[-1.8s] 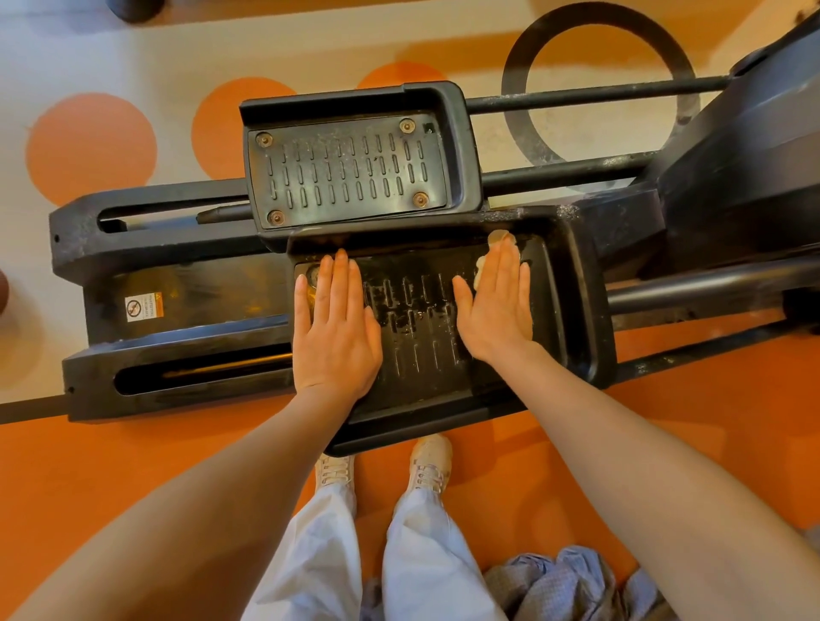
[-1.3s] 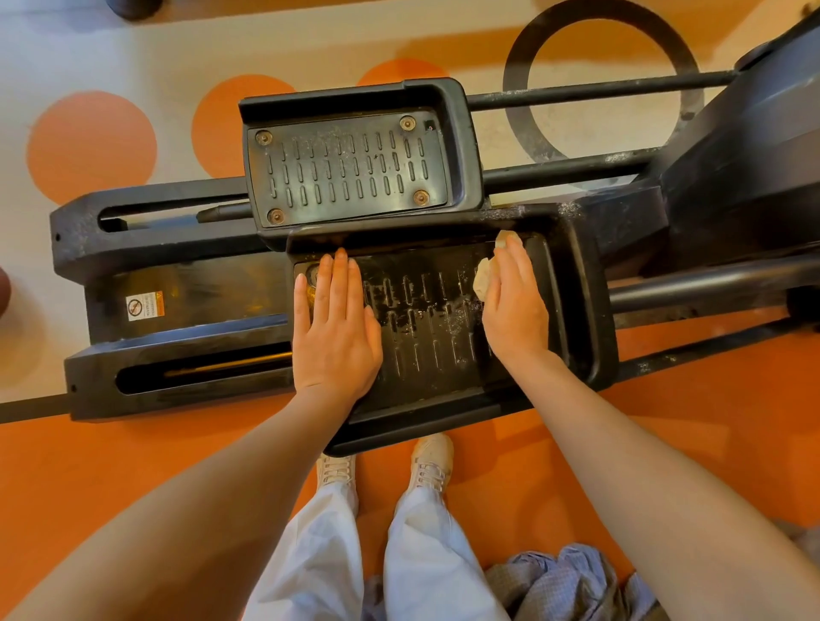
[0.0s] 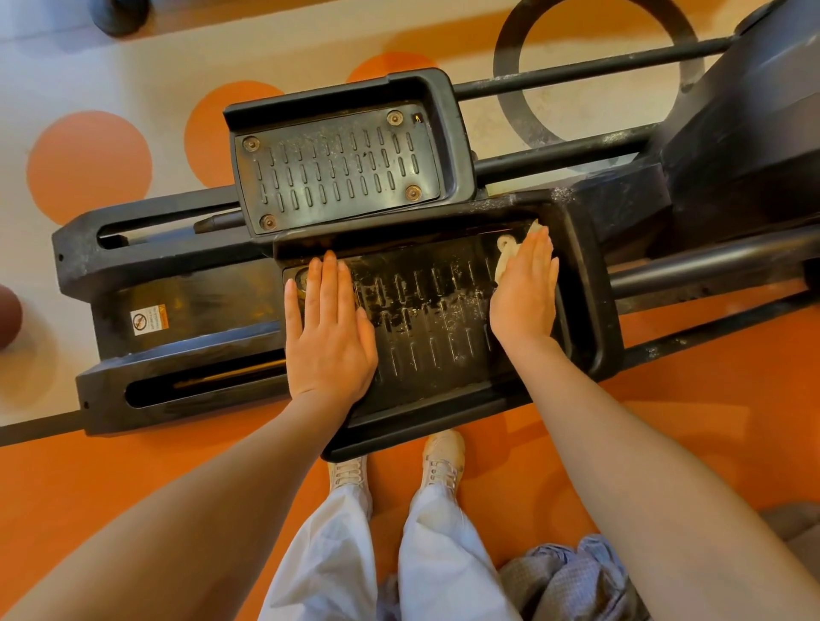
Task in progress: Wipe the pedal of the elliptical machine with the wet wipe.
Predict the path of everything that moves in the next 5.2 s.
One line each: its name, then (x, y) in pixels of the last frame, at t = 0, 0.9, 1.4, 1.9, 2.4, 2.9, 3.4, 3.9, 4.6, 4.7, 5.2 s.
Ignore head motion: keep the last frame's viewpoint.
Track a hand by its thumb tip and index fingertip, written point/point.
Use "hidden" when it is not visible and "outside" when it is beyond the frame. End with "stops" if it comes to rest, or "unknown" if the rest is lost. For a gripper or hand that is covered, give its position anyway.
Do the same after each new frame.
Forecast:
white wet wipe: (515, 255) (527, 293) (525, 275) (515, 264) (520, 270) (522, 320) (510, 323) (506, 315) (480, 308) (475, 300) (474, 311)
right hand: (505, 288)/(544, 226) (516, 321)/(554, 263) (511, 309)/(547, 241) (503, 301)/(535, 236) (502, 306)/(547, 242) (486, 341)/(560, 315) (471, 340)/(547, 323) (476, 346)/(529, 299) (471, 360)/(486, 285) (472, 346)/(482, 274) (487, 346)/(469, 284)

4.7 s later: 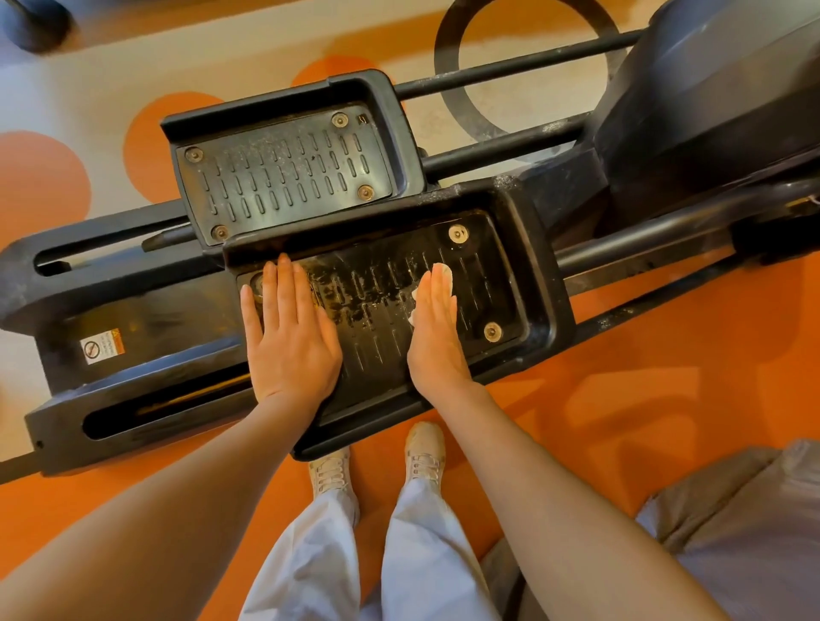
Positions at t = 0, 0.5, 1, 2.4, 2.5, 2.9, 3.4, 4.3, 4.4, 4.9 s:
white wet wipe: (432, 289) (432, 301) (425, 294) (392, 300) (389, 301) (388, 305) (382, 299) (403, 327) (406, 327) (391, 335)
right hand: (434, 334)/(435, 263) (448, 333)/(425, 274) (438, 320)/(417, 266) (406, 343)/(381, 298) (408, 344)/(377, 303) (389, 344)/(370, 295) (380, 336)/(365, 286) (410, 358)/(395, 318) (411, 361)/(399, 321) (390, 361)/(383, 341)

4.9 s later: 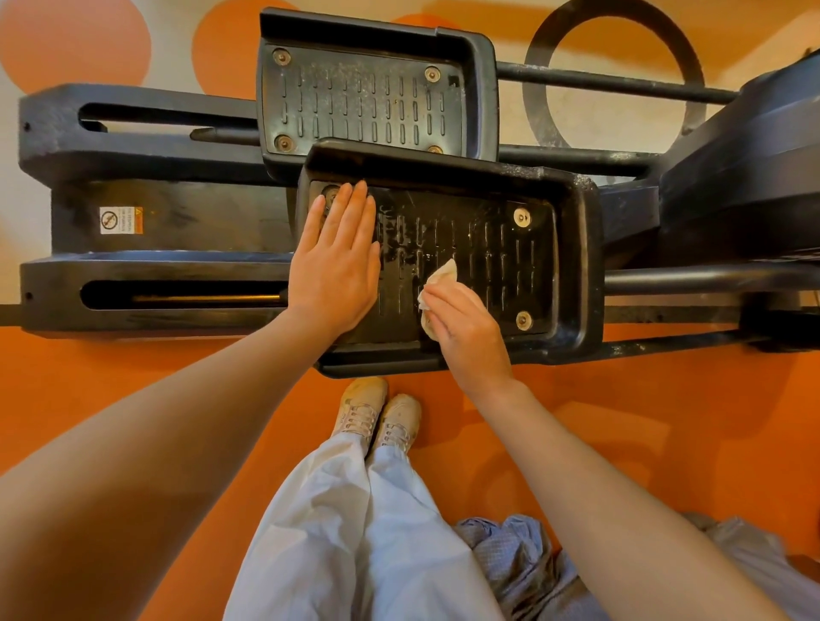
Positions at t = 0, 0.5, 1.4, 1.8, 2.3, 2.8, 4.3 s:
white wet wipe: (437, 289) (418, 287) (414, 265) (411, 261) (413, 242) (400, 259) (396, 243)
left hand: (376, 241)/(365, 194) (368, 246)/(362, 202) (369, 244)/(361, 201) (369, 243)/(360, 200) (369, 242)/(360, 200) (367, 240)/(360, 200) (352, 250)/(352, 206)
right hand: (429, 313)/(427, 293) (426, 320)/(413, 283) (409, 290)/(405, 271) (408, 285)/(405, 278) (406, 269)/(403, 249) (399, 293)/(390, 270) (393, 265)/(389, 248)

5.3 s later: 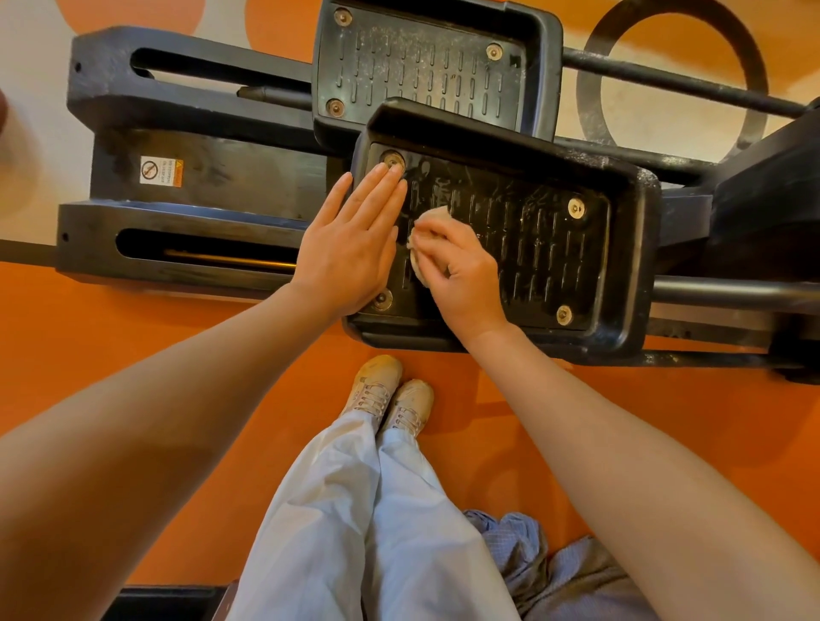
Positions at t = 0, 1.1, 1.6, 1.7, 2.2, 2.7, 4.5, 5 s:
white wet wipe: (425, 236) (389, 273) (388, 297) (388, 295) (412, 301) (437, 299) (513, 318) (555, 319)
left hand: (395, 226)/(397, 181) (377, 226)/(397, 182) stops
right hand: (422, 250)/(416, 236) (386, 272)/(384, 260) (388, 303)/(387, 293) (388, 300)/(386, 292) (420, 309)/(411, 284) (408, 326)/(438, 282) (457, 244)/(505, 285) (502, 258)/(549, 295)

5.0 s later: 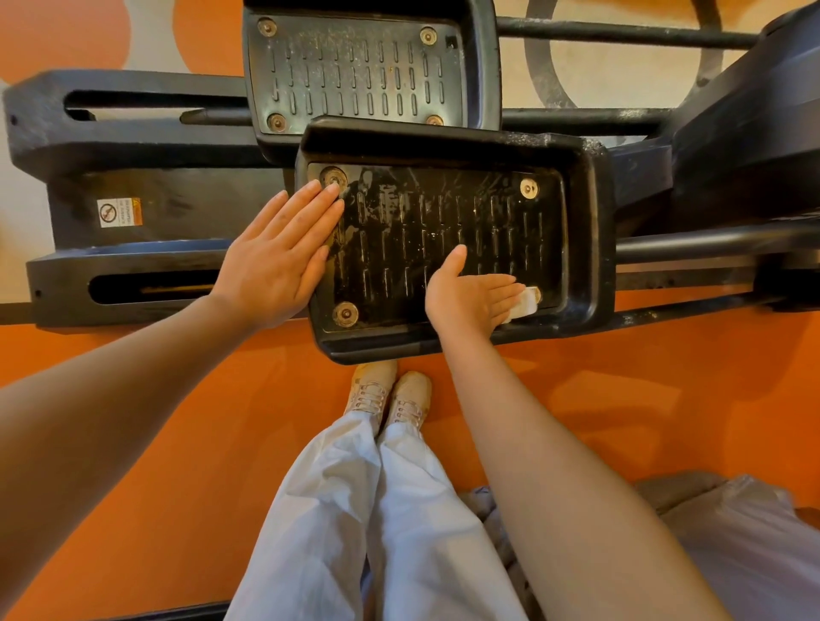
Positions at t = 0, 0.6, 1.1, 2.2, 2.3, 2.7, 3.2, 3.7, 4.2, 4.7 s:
white wet wipe: (520, 302) (544, 300) (556, 296) (556, 262) (556, 250) (515, 223) (518, 222) (477, 200) (364, 130) (389, 151)
left hand: (326, 245)/(335, 201) (326, 245)/(336, 200) (327, 245)/(335, 200) (327, 246)/(335, 201) (328, 247)/(335, 202) (329, 246)/(335, 201) (327, 246)/(335, 201) (328, 245)/(334, 200) (341, 219)/(333, 171) (341, 218)/(334, 168)
right hand: (460, 251)/(513, 278) (491, 251)/(537, 276) (512, 255)/(556, 273) (511, 251)/(556, 232) (521, 245)/(556, 220) (500, 260)/(501, 203) (523, 245)/(524, 196) (485, 209)/(483, 160) (379, 147)/(357, 87) (376, 162)/(387, 103)

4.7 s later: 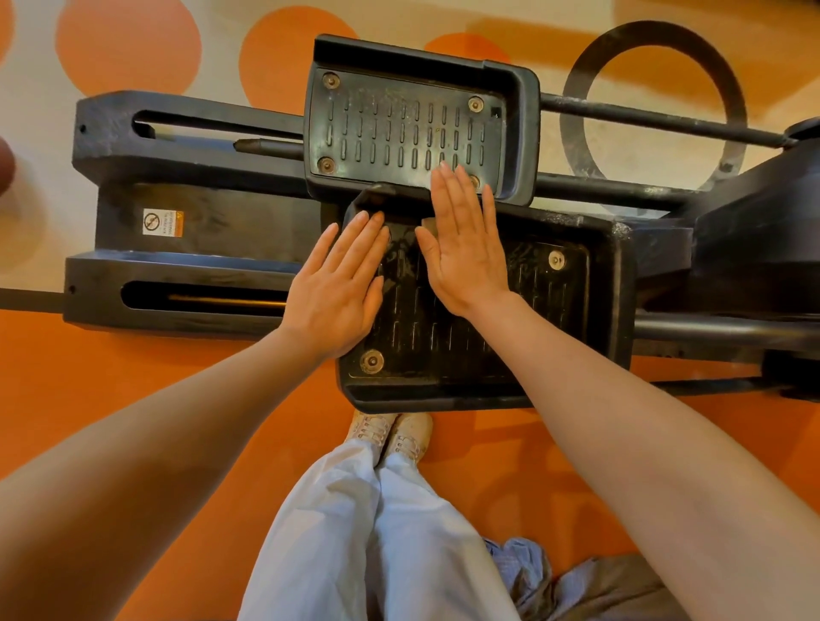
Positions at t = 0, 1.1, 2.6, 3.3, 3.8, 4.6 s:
white wet wipe: (434, 216) (475, 206) (581, 244) (614, 248) (619, 267) (622, 327)
left hand: (381, 272)/(381, 226) (406, 270)/(378, 221) stops
right hand: (421, 226)/(439, 174) (453, 238)/(469, 184) (561, 237)/(616, 206) (588, 272)/(640, 230) (590, 299)/(642, 249) (593, 357)/(635, 312)

